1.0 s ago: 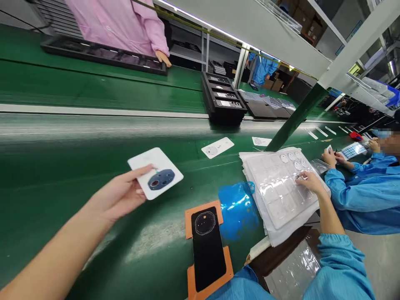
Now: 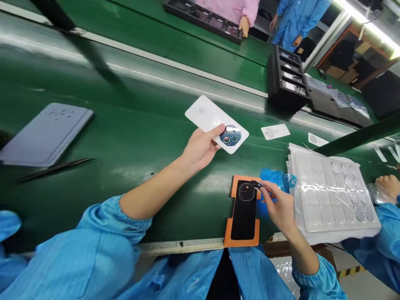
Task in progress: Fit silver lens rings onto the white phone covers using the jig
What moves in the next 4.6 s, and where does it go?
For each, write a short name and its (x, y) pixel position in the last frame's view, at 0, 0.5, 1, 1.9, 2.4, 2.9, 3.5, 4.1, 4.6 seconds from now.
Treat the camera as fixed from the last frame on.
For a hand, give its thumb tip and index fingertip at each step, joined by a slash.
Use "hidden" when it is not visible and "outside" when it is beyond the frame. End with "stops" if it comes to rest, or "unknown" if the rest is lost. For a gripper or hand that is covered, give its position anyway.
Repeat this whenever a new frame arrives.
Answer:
white phone cover: (216, 123) (220, 128) (241, 148) (258, 180) (240, 144) (252, 207) (251, 210) (246, 210) (246, 211)
silver lens ring: (256, 184) (245, 190) (247, 191) (247, 191) (247, 191) hidden hidden hidden hidden
round blue film: (230, 135) (232, 140) (255, 163) (270, 184) (290, 181) (291, 203) stops
left hand: (229, 127)/(224, 124) (231, 131)/(230, 127) (252, 160)/(250, 162) (253, 189)/(265, 169) (242, 146)/(244, 145) (236, 200)/(252, 192) (238, 206)/(247, 199) (234, 213)/(242, 199) (234, 212)/(243, 199)
right hand: (263, 188)/(258, 183) (242, 203)/(240, 191) (270, 183)/(267, 181) (264, 173)/(260, 175) (282, 187)/(281, 190) (272, 204)/(266, 192) (262, 212)/(251, 201) (255, 208)/(246, 189) (257, 210)/(248, 191)

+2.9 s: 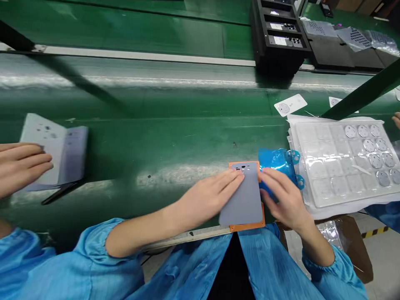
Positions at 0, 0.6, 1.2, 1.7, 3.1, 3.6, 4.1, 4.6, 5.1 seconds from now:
white phone cover: (242, 195) (248, 196) (245, 196) (246, 197) (272, 176) (274, 174) (255, 84) (247, 98) (247, 98)
silver lens ring: hidden hidden hidden hidden hidden hidden (233, 92) (240, 102) (240, 102)
left hand: (227, 190)/(244, 178) (234, 193)/(244, 185) (236, 199)/(242, 185) (236, 198)/(242, 184) (255, 179)/(261, 180) (252, 176)/(259, 175) (230, 97)/(224, 100) (256, 145)/(256, 144) (269, 174)/(275, 153)
right hand: (269, 187)/(261, 176) (262, 195)/(247, 186) (257, 192)/(243, 175) (258, 194)/(245, 177) (277, 169)/(267, 172) (279, 171)/(269, 169) (268, 180)/(267, 175) (303, 173)/(307, 165) (300, 161)/(297, 159)

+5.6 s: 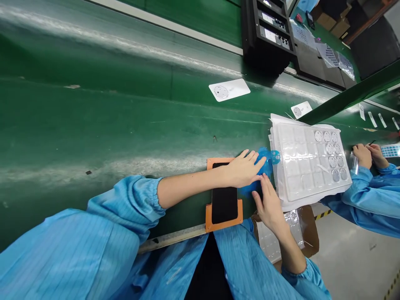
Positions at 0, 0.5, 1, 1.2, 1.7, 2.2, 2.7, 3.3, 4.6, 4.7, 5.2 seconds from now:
orange and black jig: (224, 195) (224, 195) (224, 195) (224, 195) (224, 195) (221, 187) (206, 171) stops
pile of blue films: (259, 172) (257, 169) (256, 175) (256, 175) (256, 176) (256, 176) (253, 180) (259, 182) (243, 219) (246, 215) (237, 221)
left hand: (260, 178)/(263, 160) (251, 179)/(255, 166) (252, 176)/(254, 166) (250, 176)/(255, 166) (253, 159)/(255, 152) (232, 223)/(240, 220) (238, 234)/(245, 214) (260, 202)/(260, 175) (244, 204)/(257, 209) (244, 204)/(260, 210) (251, 211)/(252, 210)
right hand: (256, 192)/(261, 174) (255, 172)/(268, 161) (270, 168)/(272, 155) (274, 159)/(272, 150) (260, 163)/(259, 159) (245, 178)/(247, 159) (235, 181)/(238, 161) (269, 181)/(265, 167) (260, 209)/(249, 192) (268, 201)/(257, 184) (248, 224)/(244, 204)

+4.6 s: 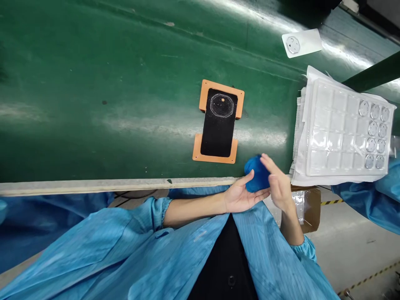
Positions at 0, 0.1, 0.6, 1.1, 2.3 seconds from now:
pile of blue films: (258, 173) (259, 174) (251, 178) (250, 178) (253, 188)
left hand: (255, 170)/(268, 177) (255, 169)/(271, 180) (261, 177)/(263, 177) (258, 171)/(263, 175) (269, 201)/(265, 197)
right hand: (273, 175)/(264, 156) (285, 168)/(274, 149) (257, 188)/(256, 168) (257, 169)/(255, 165) (258, 185)/(256, 180)

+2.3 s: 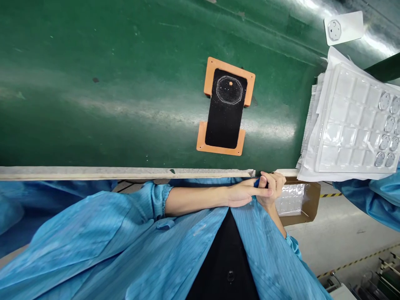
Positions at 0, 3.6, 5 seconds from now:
silver lens ring: (384, 142) (387, 124) hidden
round blue film: hidden outside (295, 59)
left hand: (275, 196)/(270, 192) outside (298, 59)/(284, 77)
right hand: (264, 179)/(261, 173) (374, 136)/(394, 113) (284, 80)/(280, 92)

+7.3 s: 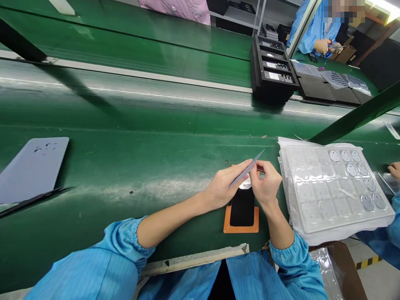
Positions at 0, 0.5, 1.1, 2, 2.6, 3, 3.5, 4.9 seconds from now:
white phone cover: (247, 170) (218, 134) (246, 200) (246, 194) (249, 193) (275, 175) (279, 155) (261, 125)
silver lens ring: (245, 182) (245, 182) hidden hidden hidden hidden (255, 161) (254, 125)
round blue film: (258, 152) (269, 159) (262, 162) stops
left hand: (245, 176)/(254, 161) (215, 132)/(219, 131) (237, 200)/(247, 192) (235, 202)/(241, 186) (236, 200)/(244, 177) (249, 181)/(250, 183) (243, 166)/(241, 167) (243, 183)/(249, 169)
right hand: (256, 165)/(251, 167) (276, 164)/(274, 168) (256, 199)/(243, 189) (258, 194)/(245, 178) (261, 201)/(248, 192) (278, 179)/(267, 166) (259, 156)/(262, 149) (337, 154)/(340, 146)

